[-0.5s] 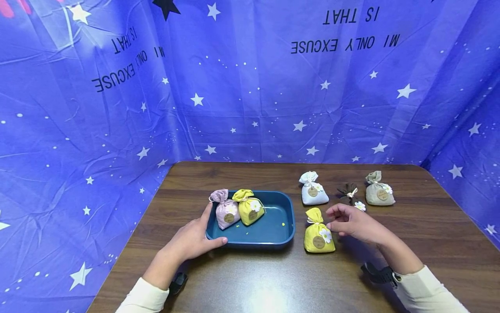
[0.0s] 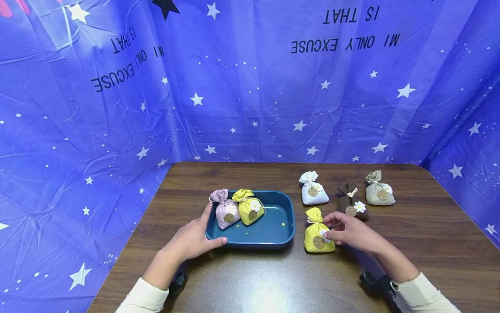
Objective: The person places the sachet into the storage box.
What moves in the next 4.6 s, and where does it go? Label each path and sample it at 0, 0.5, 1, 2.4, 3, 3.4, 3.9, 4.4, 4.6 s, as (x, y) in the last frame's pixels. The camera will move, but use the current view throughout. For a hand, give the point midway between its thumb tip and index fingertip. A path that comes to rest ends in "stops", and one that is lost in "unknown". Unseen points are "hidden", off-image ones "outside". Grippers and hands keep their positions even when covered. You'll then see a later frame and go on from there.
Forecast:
yellow sachet: (318, 235) (316, 234) (316, 234) (314, 222) (307, 211) (304, 205) (292, 201) (282, 198) (279, 197)
right hand: (323, 231) (319, 231) (319, 231) (318, 217) (310, 206) (307, 201) (295, 196) (285, 193) (282, 194)

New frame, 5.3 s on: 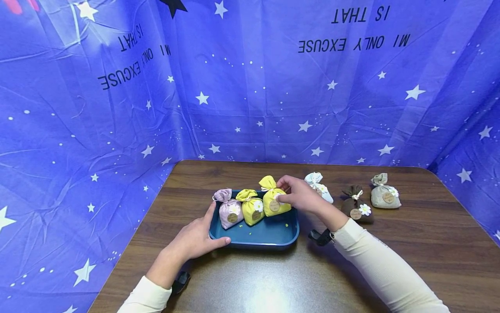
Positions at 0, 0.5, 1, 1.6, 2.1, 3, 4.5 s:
yellow sachet: (274, 199) (271, 202) (270, 205) (274, 211) stops
right hand: (278, 195) (273, 198) (273, 201) (277, 199) (297, 187) (360, 181) (395, 191)

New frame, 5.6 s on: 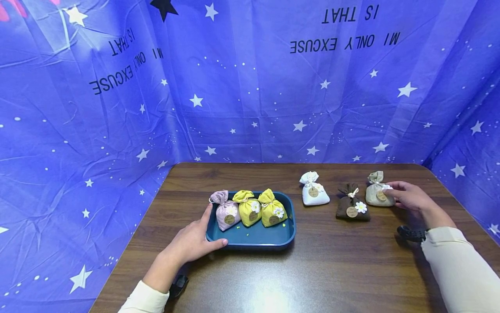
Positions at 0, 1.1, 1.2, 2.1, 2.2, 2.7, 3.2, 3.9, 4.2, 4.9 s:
beige sachet: (379, 192) (378, 192) (377, 191) (371, 185) (369, 184) (365, 184) (359, 183) (355, 182) (349, 181) (335, 183)
right hand: (385, 190) (384, 190) (383, 189) (378, 184) (378, 184) (374, 182) (368, 181) (364, 181) (359, 179) (345, 180)

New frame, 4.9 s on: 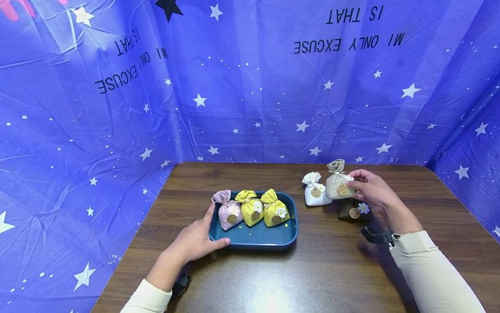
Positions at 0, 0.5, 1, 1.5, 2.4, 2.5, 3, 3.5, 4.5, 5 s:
beige sachet: (339, 183) (328, 182) (316, 184) (300, 185) (268, 202) (264, 204) (248, 215) (239, 223) (228, 227) (231, 228)
right hand: (348, 181) (335, 179) (323, 181) (308, 182) (273, 197) (270, 200) (254, 210) (243, 219) (232, 227) (245, 215)

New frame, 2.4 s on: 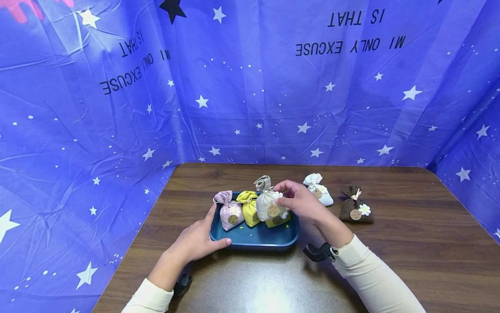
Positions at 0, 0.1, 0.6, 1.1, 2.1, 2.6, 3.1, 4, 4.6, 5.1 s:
beige sachet: (269, 203) (265, 205) (250, 216) (240, 223) (230, 227) stops
right hand: (274, 198) (271, 201) (255, 211) (245, 219) (233, 228) (246, 215) (285, 202) (354, 200) (371, 204) (367, 206)

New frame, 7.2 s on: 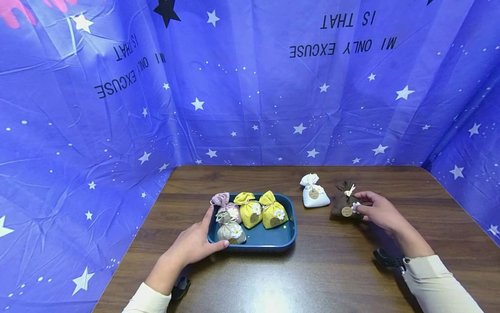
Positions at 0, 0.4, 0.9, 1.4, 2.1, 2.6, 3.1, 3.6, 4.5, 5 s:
dark brown sachet: (345, 203) (341, 202) (336, 202) (332, 201) (329, 200) (324, 199) (315, 198) (306, 197) (282, 204) (276, 209)
right hand: (354, 203) (350, 201) (346, 201) (342, 200) (338, 199) (334, 198) (326, 198) (316, 197) (291, 202) (284, 207)

